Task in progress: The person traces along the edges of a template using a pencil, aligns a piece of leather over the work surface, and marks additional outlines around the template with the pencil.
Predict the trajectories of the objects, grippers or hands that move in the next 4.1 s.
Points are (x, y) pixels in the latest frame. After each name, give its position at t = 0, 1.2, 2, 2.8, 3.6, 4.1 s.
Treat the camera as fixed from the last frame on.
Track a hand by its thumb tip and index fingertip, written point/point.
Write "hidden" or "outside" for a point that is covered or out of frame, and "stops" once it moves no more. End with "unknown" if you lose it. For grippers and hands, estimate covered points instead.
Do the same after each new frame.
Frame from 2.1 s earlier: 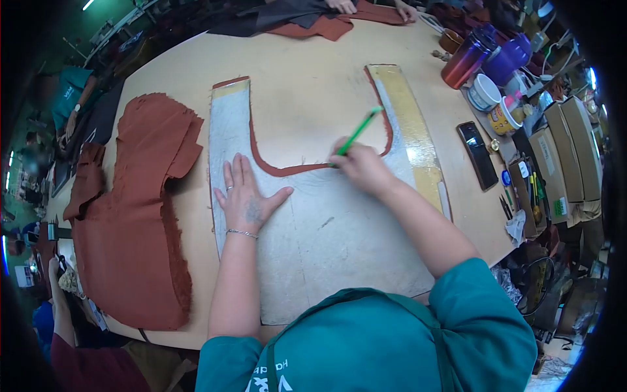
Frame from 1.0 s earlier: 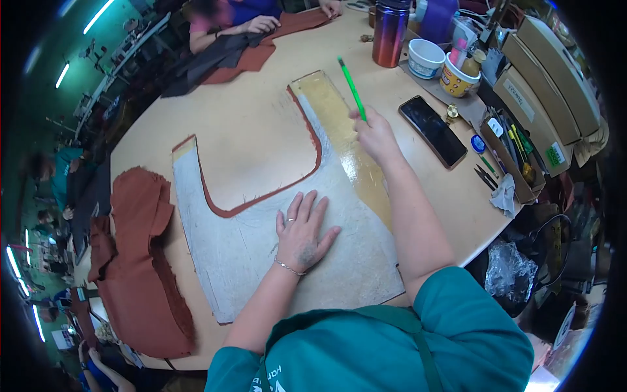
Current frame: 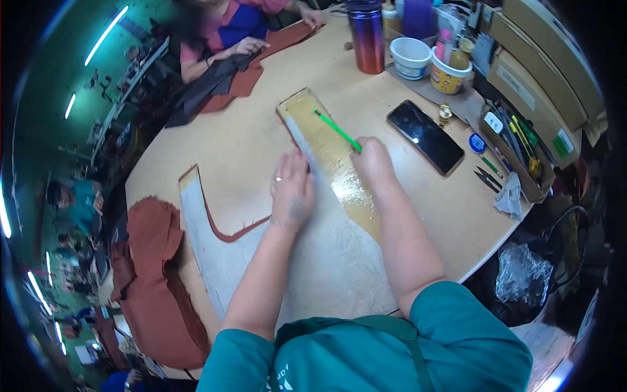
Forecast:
green pencil: (338, 131) (284, 174) (271, 184) (341, 125) (327, 134) (284, 172)
left hand: (310, 179)/(305, 157) (285, 264)/(259, 239) (285, 265)/(258, 239) (300, 193)/(291, 176) (338, 249)/(324, 216) (336, 252)/(322, 219)
right hand: (356, 152)/(356, 150) (269, 206)/(273, 204) (260, 214)/(265, 210) (353, 144)/(356, 143) (311, 157)/(310, 161) (272, 204)/(276, 200)

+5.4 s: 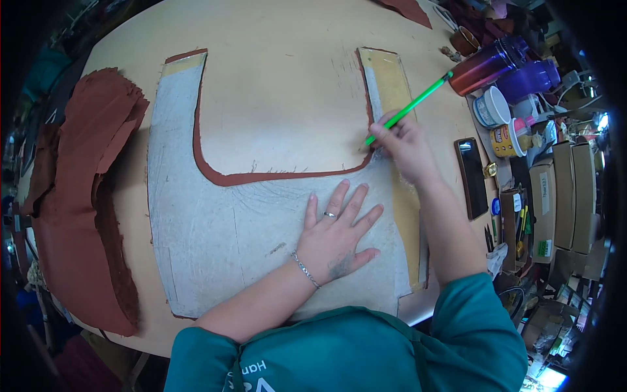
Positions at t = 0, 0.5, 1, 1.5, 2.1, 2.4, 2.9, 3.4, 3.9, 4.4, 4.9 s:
green pencil: (409, 108) (376, 142) (393, 48) (412, 86) (368, 139) (415, 113) (399, 26) (405, 31) (389, 29) (423, 38) (439, 55)
left hand: (375, 252)/(380, 209) (374, 253)/(377, 211) (374, 251)/(380, 209) (373, 251)/(380, 209) (375, 252)/(376, 211) (374, 252)/(380, 210) (376, 249)/(379, 209) (381, 82)/(374, 58) (384, 85)/(374, 59) (385, 86)/(375, 59) (406, 112)/(397, 78)
right hand: (374, 125)/(376, 125) (332, 163)/(340, 159) (371, 78)/(372, 75) (379, 98)/(383, 97) (323, 162)/(330, 157) (383, 138)/(387, 133) (371, 28)/(374, 32) (374, 31)/(380, 37) (370, 33)/(379, 37) (398, 38)/(406, 43) (411, 49)/(417, 54)

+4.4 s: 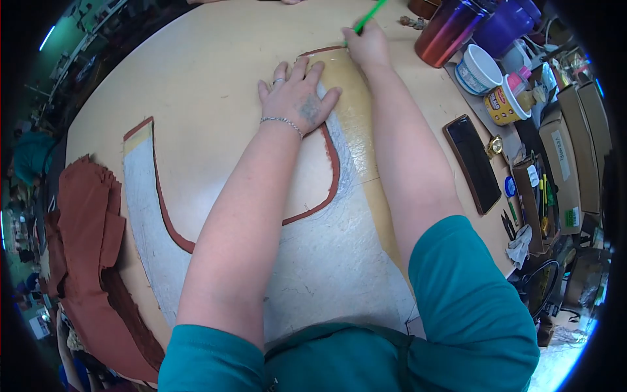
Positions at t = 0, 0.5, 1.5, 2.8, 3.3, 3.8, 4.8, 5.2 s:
green pencil: (368, 17) (393, 30) (451, 126) (447, 146) (455, 187) (475, 273) (479, 302) (484, 324)
left hand: (336, 92)/(317, 63) (370, 115)/(350, 76) (364, 126)/(344, 89) (415, 272)/(406, 204) (416, 272)/(407, 204) (425, 316)/(429, 277) stops
right hand: (340, 28)/(352, 29) (357, 34)/(366, 38) (400, 121)/(407, 122) (417, 163)/(423, 160) (429, 199)/(435, 197) (446, 282)/(450, 277) (444, 302)/(448, 298) (454, 321)/(457, 317)

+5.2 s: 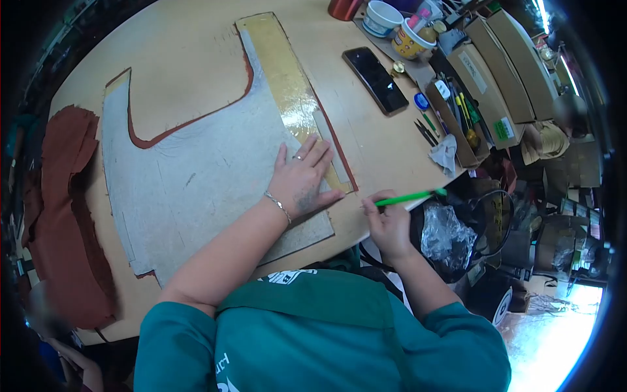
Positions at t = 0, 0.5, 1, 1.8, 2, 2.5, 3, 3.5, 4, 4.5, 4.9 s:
green pencil: (407, 198) (332, 117) (345, 123) (375, 124) (372, 112) (354, 120) stops
grey U-shaped template with yellow tape: (218, 169) (218, 169) (212, 177) (236, 184) (242, 177) (242, 179) (240, 186) stops
rust-brown leather piece: (194, 121) (194, 121) (194, 121) (194, 121) (194, 121) (120, 208) (112, 347) outside outside outside outside
left hand: (338, 192)/(328, 149) (125, 220)/(112, 217) (118, 234)/(115, 230) (129, 237)/(122, 233) (134, 234)/(109, 235) (120, 231)/(125, 229) (113, 373)/(112, 371) (118, 343)/(114, 340) (123, 348)/(117, 347) (152, 387)/(149, 390) outside
right hand: (368, 192)/(374, 192) (343, 143)/(346, 143) (334, 154)/(344, 140) (360, 158)/(367, 142) (374, 139)/(387, 124) (359, 138)/(372, 131) (362, 136)/(374, 131) (359, 133)/(372, 129) stops

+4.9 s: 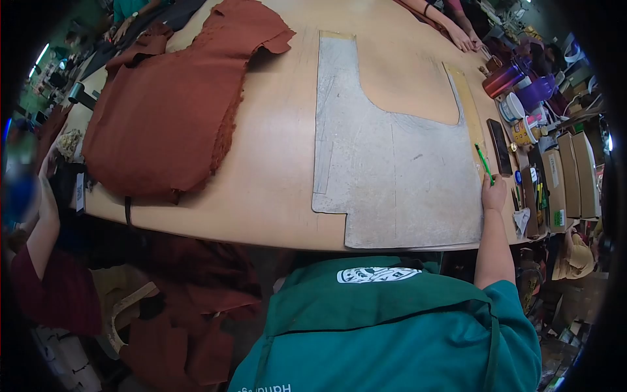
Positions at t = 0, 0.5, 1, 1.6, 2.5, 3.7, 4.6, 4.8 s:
green pencil: (485, 165) (486, 165) hidden hidden hidden (439, 149) (439, 146) (449, 88)
rust-brown leather piece: (176, 353) (175, 353) (148, 362) stops
rust-brown leather piece: (167, 108) (167, 108) (167, 108) (167, 108) (167, 108) (160, 91) (101, 128) (200, 70)
left hand: (146, 333)/(138, 336) (156, 366)/(149, 372) (192, 287)/(170, 277) (318, 224)/(303, 201) (317, 225)/(305, 206) (182, 27)/(181, 34) unknown
right hand: (487, 174)/(493, 178) (487, 174)/(492, 178) (472, 268)/(470, 275) (440, 278)/(441, 283) (442, 295)/(444, 297) (448, 161)/(456, 162) (445, 159)/(454, 162) (424, 123)/(419, 108)

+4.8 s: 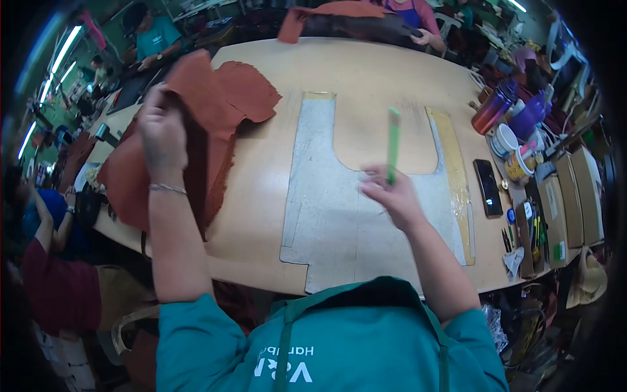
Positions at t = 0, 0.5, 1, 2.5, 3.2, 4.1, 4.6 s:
green pencil: (393, 147) (289, 108) (447, 144) (374, 254) (509, 162) (430, 244) (454, 218)
rust-brown leather piece: (191, 147) (188, 176) (270, 178) (392, 207) (418, 222) (377, 187) (369, 199)
left hand: (172, 99)/(171, 85) (118, 164)/(122, 158) (131, 191)/(130, 197) (300, 176)/(296, 176) (312, 179)/(348, 122) (260, 204)/(263, 187) (308, 231)/(266, 198)
right hand: (362, 188)/(364, 172) (251, 154)/(272, 151) (413, 150)/(413, 147) (398, 268)/(398, 259) (521, 196)/(521, 178) (459, 242)/(457, 228) (448, 235)/(463, 231)

